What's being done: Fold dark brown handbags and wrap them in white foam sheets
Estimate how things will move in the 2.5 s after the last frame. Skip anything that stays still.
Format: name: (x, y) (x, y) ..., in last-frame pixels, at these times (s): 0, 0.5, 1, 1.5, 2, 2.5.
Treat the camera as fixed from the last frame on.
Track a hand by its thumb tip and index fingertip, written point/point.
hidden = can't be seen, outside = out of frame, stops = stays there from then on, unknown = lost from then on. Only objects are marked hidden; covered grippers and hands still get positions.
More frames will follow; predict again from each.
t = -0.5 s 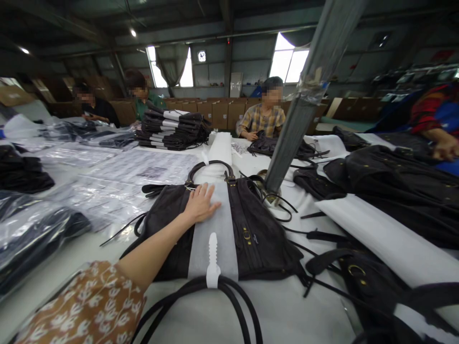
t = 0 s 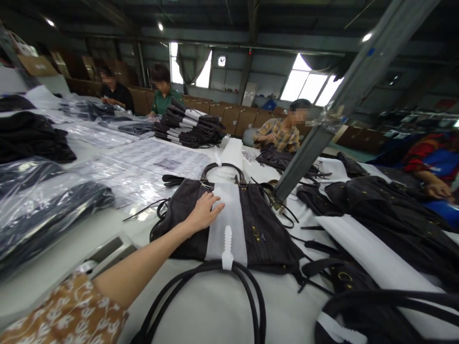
left hand: (222, 205)/(221, 200) (135, 208)/(146, 210) outside outside/(51, 343) outside outside

